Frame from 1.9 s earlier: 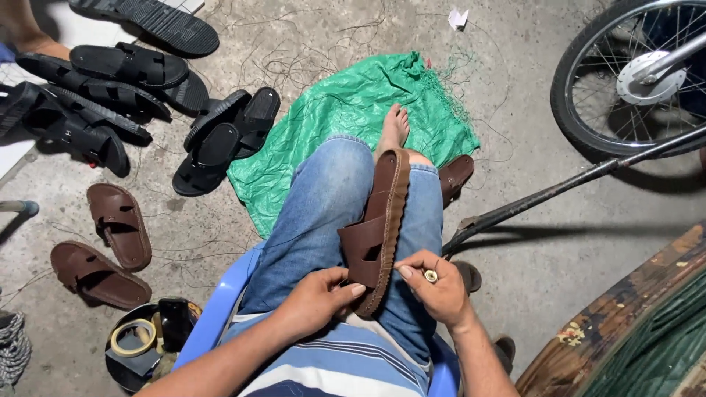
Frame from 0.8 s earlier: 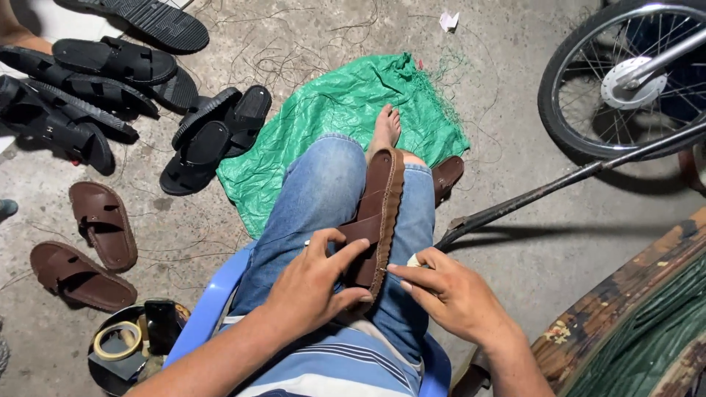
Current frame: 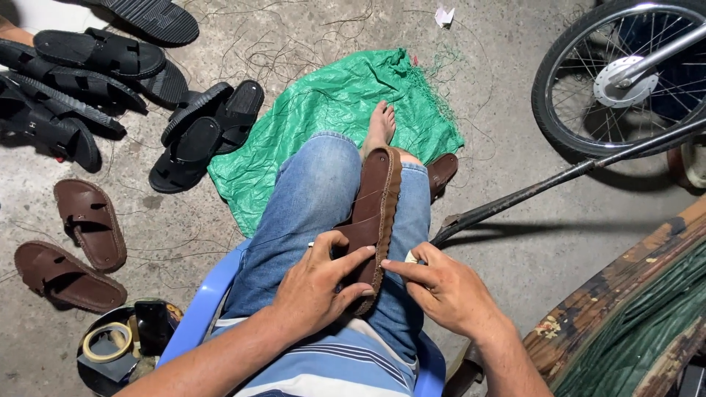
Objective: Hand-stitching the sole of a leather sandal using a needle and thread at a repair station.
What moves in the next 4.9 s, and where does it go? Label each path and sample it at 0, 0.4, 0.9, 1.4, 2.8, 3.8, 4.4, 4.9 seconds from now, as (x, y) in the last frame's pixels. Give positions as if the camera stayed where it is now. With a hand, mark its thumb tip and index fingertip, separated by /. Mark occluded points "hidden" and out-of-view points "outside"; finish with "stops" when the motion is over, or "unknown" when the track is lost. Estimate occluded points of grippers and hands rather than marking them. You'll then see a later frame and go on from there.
stitching awl: (409, 260) (412, 261) (411, 262) (404, 262) hidden (407, 252) (407, 272) (407, 287)
thin dark thread: hidden hidden (361, 205) (341, 218) (343, 281) hidden (400, 272) (385, 284)
left hand: (367, 290)/(369, 248) (371, 289)/(375, 249) (377, 288)/(380, 251) (377, 288)/(379, 253) (346, 284)/(327, 276) (342, 303)/(378, 252) (385, 274)/(387, 264) (374, 305)/(373, 301)
right hand: (415, 282)/(383, 263) (418, 282)/(386, 265) (400, 289)/(390, 265) (399, 278)/(389, 264) (394, 256)/(386, 251) (412, 284)/(382, 257) (433, 290)/(409, 243) (388, 290)/(388, 282)

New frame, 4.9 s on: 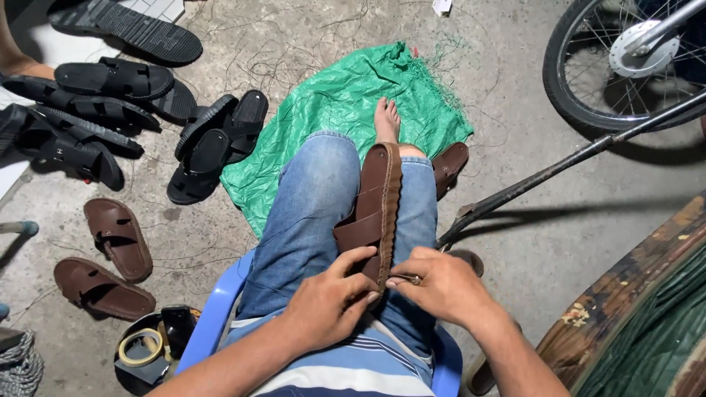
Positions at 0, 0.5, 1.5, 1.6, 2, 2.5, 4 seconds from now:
brown leather sandal: (373, 223) (368, 227) (364, 229) (364, 231) (362, 231) (365, 238) (365, 227)
stitching awl: (410, 279) (412, 274) (416, 265) (416, 267) (410, 268) stops
thin dark thread: (386, 277) (513, 256) hidden hidden hidden hidden hidden
left hand: (374, 298)/(373, 294) (355, 300)/(359, 278) (346, 286)/(343, 291) (345, 287)/(349, 289) (336, 287)/(354, 282) (352, 285)/(356, 277) (356, 265)/(346, 261)
right hand: (391, 283)/(392, 275) (685, 253)/(680, 263) (393, 264)/(386, 260) (391, 267)/(384, 261) (385, 266)/(383, 261) (385, 274)/(380, 267) (385, 269)/(382, 262)

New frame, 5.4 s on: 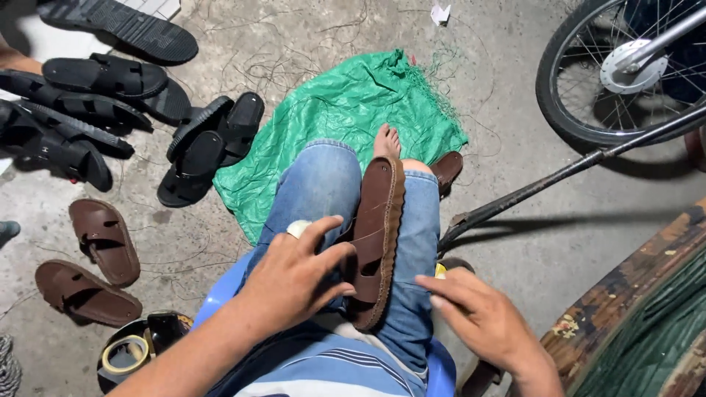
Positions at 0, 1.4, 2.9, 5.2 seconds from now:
stitching awl: hidden (408, 272) (398, 285) hidden
left hand: (351, 290)/(349, 253) (368, 287)/(354, 273) (350, 288)/(381, 276) (332, 298)/(337, 280)
right hand: (437, 301)/(416, 279) (411, 294)/(383, 276) (388, 300)/(381, 275) (478, 264)/(470, 248)

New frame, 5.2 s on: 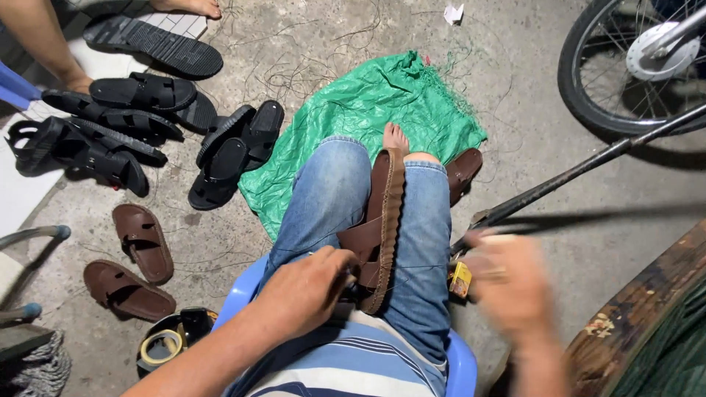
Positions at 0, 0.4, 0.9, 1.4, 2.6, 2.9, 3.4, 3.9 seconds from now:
brown leather sandal: (377, 230) (379, 229) (382, 227) (377, 233) (387, 223) (387, 224) (390, 218) (387, 216)
stitching awl: hidden (420, 267) (420, 279) hidden (417, 253) (418, 255) (418, 262) (403, 255)
thin dark thread: (421, 266) (368, 248) (400, 260) (423, 267) (364, 227) (364, 229) (374, 232) (367, 227)
left hand: (347, 284)/(352, 268) (331, 254)/(341, 273) (361, 256)/(379, 248) (279, 232)/(259, 227) (387, 279)/(365, 264) (385, 285)/(368, 264) (393, 279)/(375, 266) (386, 280)/(369, 260)
right hand: (495, 256)/(486, 240) (399, 263)/(396, 260) (398, 270)/(396, 268) (467, 291)/(456, 265) (424, 274)/(395, 258) (420, 278)/(395, 259) (410, 287)/(399, 261) (408, 269)/(386, 256)

